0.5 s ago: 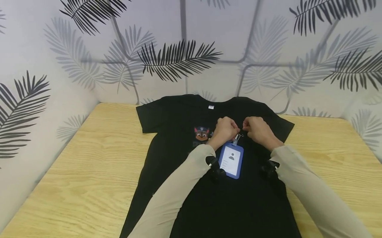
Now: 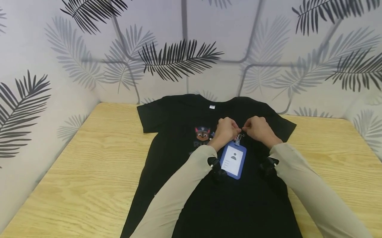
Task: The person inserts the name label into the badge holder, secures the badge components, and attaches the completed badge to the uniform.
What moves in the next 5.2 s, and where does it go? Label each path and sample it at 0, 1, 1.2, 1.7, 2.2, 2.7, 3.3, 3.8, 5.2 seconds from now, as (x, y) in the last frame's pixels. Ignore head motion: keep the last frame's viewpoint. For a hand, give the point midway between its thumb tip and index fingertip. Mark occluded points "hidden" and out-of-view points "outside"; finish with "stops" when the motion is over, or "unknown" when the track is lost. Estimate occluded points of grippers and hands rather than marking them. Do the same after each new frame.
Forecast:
blue ID badge holder with clip: (233, 160) (232, 161) (232, 160) (233, 160) (233, 161) (234, 160) (234, 160) (237, 161) (245, 165)
right hand: (242, 128) (240, 130) (240, 129) (248, 129) (245, 137) (249, 136) stops

